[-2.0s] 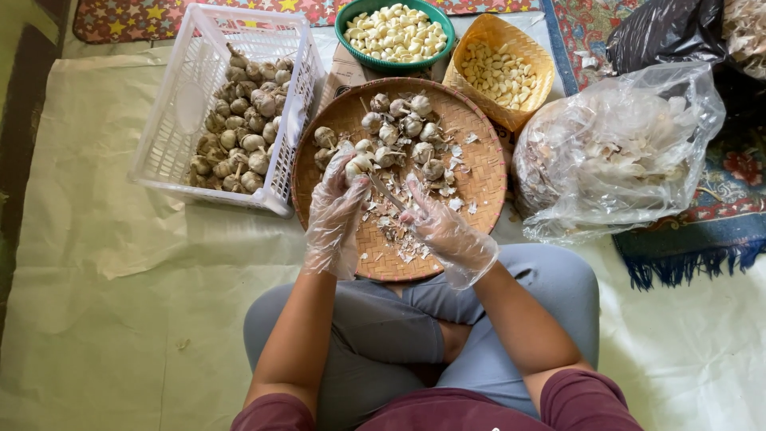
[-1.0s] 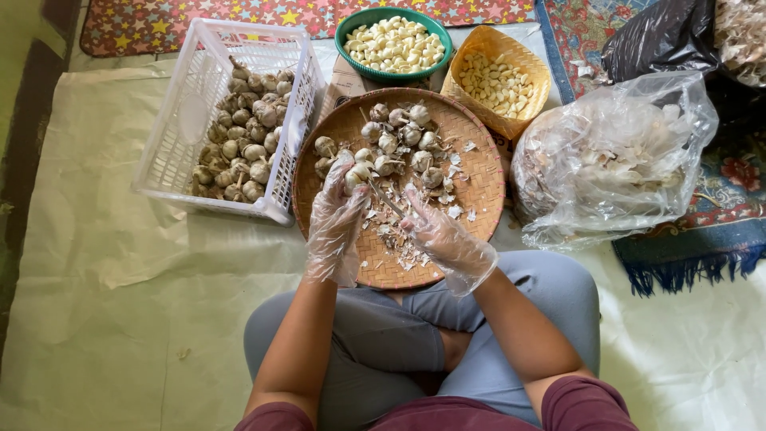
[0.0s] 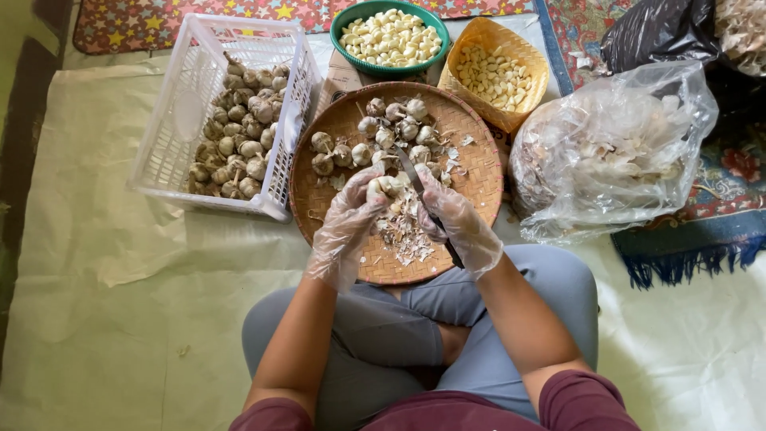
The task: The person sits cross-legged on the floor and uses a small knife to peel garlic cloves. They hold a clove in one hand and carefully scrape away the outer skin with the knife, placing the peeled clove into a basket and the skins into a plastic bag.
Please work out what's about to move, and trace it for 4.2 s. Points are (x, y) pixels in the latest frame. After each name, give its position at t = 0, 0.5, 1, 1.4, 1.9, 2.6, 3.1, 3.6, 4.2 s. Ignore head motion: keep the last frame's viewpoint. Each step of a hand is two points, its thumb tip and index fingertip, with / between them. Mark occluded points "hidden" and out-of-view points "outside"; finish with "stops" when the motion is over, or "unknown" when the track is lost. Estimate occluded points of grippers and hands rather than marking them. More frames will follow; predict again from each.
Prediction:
small black-handled knife: (427, 206) (423, 209) (419, 204) (421, 207) (423, 196) (422, 199) (396, 208) (424, 204) (417, 205)
garlic bulb: (384, 189) (385, 191) (376, 184) (384, 194) (367, 190) (367, 187) (352, 180) (370, 188) (386, 203)
left hand: (387, 191)/(381, 176) (396, 205)/(392, 181) (370, 189)/(371, 178) (382, 192)/(382, 184) (368, 191)/(371, 181) (361, 184)/(364, 168) (363, 190)/(349, 162) (380, 200)/(369, 170) (388, 214)/(385, 174)
right hand: (422, 194)/(413, 188) (413, 211)/(404, 193) (418, 204)/(406, 179) (416, 208)/(401, 181) (429, 202)/(410, 174) (428, 202)/(410, 186) (415, 215)/(399, 190) (418, 202)/(409, 179) (421, 206)/(404, 194)

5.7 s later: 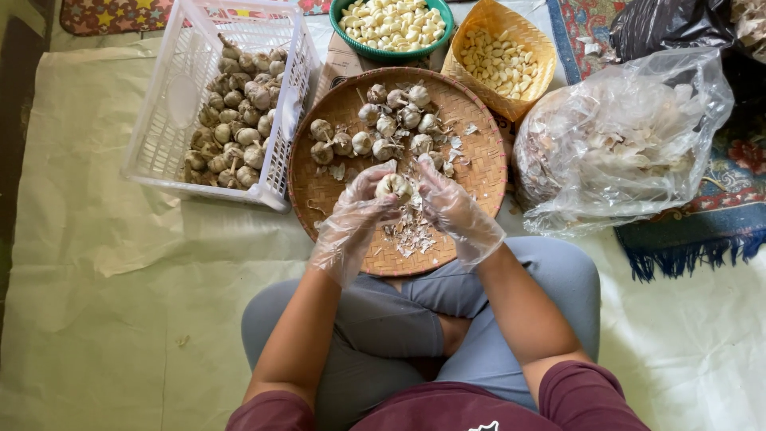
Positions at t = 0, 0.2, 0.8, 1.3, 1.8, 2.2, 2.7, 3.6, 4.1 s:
small black-handled knife: (429, 192) (417, 197) (426, 184) (398, 199) (394, 202) (396, 197) (424, 193) (409, 183) (393, 201)
garlic bulb: (393, 189) (383, 183) (386, 189) (350, 164) (351, 162) (351, 163) (376, 173) (388, 188) (352, 167)
left hand: (402, 191)/(389, 167) (389, 183)/(383, 167) (385, 197)/(387, 169) (353, 173)/(346, 152) (353, 168)/(345, 152) (360, 174)/(341, 159) (390, 180)/(365, 157) (387, 189)/(387, 175) (360, 173)/(345, 163)
right hand: (422, 187)/(418, 168) (421, 198)/(408, 180) (426, 189)/(418, 179) (411, 214)/(408, 189) (404, 216)/(397, 189) (400, 214)/(403, 186) (419, 199)/(411, 182) (423, 190)/(413, 186) (399, 210)/(411, 176)

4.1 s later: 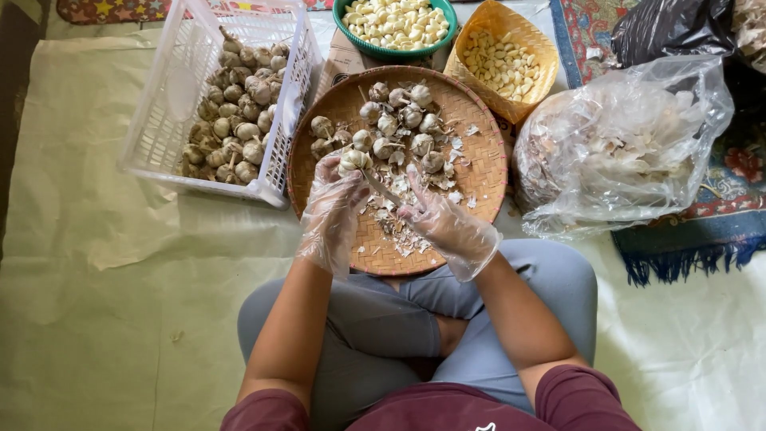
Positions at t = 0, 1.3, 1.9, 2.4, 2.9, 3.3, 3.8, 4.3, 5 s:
small black-handled knife: (395, 199) (396, 195) (396, 197) (405, 194) (414, 194) (417, 192) (411, 190) (403, 211) (390, 210)
garlic bulb: (354, 164) (354, 166) (353, 165) (360, 166) (378, 175) (384, 181) (359, 170) (356, 178) (362, 189)
left hand: (362, 170)/(348, 160) (373, 169)/(345, 162) (369, 170)/(343, 161) (369, 172)/(350, 158) (381, 176)/(377, 165) (399, 195)/(389, 171) (375, 177)/(365, 158) (353, 166)/(367, 172) (354, 184)/(356, 192)
right hand: (401, 208)/(414, 174) (406, 209)/(410, 187) (403, 215)/(407, 185) (410, 206)/(412, 180) (415, 195)/(410, 162) (412, 201)/(409, 167) (416, 207)/(417, 172) (414, 219)/(411, 185) (402, 222)/(396, 190)

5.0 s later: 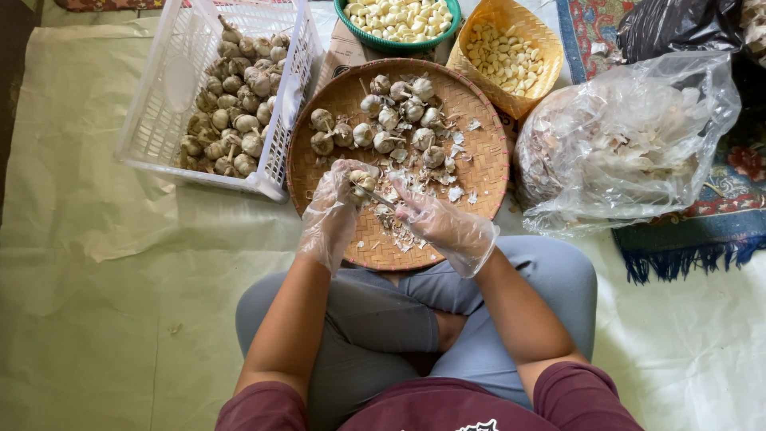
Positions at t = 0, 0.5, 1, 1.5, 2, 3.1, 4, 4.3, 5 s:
small black-handled knife: (390, 205) (391, 195) (424, 198) (436, 181) (433, 193) (405, 183) (425, 196) (427, 201) (460, 176)
garlic bulb: (361, 183) (367, 184) (382, 193) hidden hidden (345, 187) stops
left hand: (354, 178)/(356, 186) (354, 173)/(362, 178) (374, 169)/(394, 181) (406, 198)/(409, 213) (416, 190)/(413, 177) (410, 182)/(405, 190) (399, 195)/(404, 181) (384, 191)/(394, 182) (379, 184)/(386, 176)
right hand: (403, 217)/(397, 184) (374, 186)/(368, 178) (425, 173)/(421, 193) (421, 176)/(425, 185) (419, 187)/(420, 200) (409, 199)/(402, 191) (425, 188)/(422, 198) (420, 194)/(420, 199) (462, 165)/(465, 163)

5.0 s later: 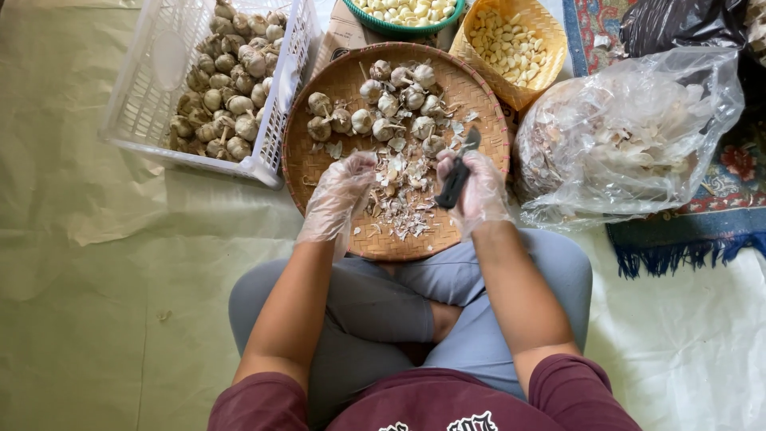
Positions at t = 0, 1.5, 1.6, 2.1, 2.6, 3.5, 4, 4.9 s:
small black-handled knife: (458, 171) (425, 177) (421, 177) (407, 183) (414, 181) (423, 179) (415, 183) (431, 173)
garlic clove: hidden (406, 186) (405, 182) (399, 188) (404, 188) (408, 187) (411, 191) (407, 203)
left hand: (376, 177)/(383, 168) (405, 182)/(405, 176) (401, 180)/(402, 172) (397, 182)/(389, 180) (409, 189)/(407, 193) (403, 203)/(413, 187) (396, 208)/(406, 190) (403, 204)/(413, 198)
right hand: (461, 160)/(463, 158) (426, 190)/(423, 198) (426, 192)/(421, 205) (421, 196)/(417, 189) (421, 205)/(416, 188) (428, 196)/(422, 189) (424, 202)/(426, 200) (442, 187)/(440, 183)

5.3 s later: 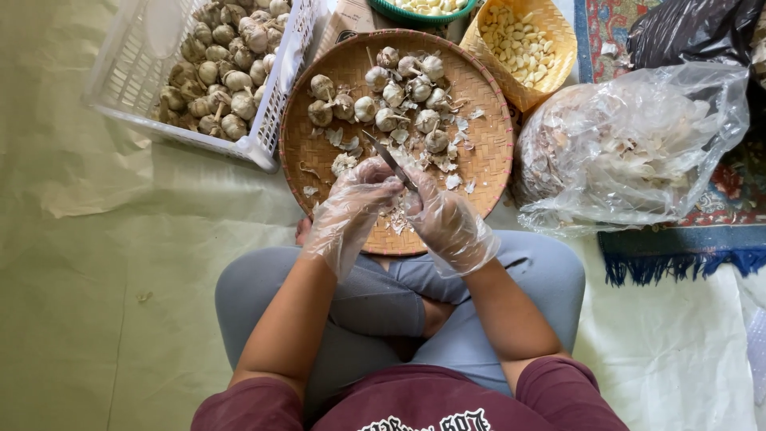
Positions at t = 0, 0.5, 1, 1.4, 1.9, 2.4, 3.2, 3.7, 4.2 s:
small black-handled knife: (407, 182) (411, 176) (418, 177) (423, 178) (409, 180) (413, 179) (418, 183) (413, 177) (438, 170)
left hand: (403, 206)/(401, 172) (402, 192)/(400, 173) (401, 184)/(402, 168) (403, 187)/(408, 177) (399, 186)/(401, 170) (396, 189)/(399, 189) (404, 187)/(407, 186) (409, 192)/(409, 176) (408, 192)/(404, 167)
right hand: (421, 197)/(420, 177) (420, 200)/(424, 183) (425, 197)/(425, 177) (427, 193)/(429, 175) (427, 206)/(432, 188) (423, 212)/(421, 178) (423, 201)/(427, 180) (421, 206)/(428, 180) (447, 195)/(444, 174)

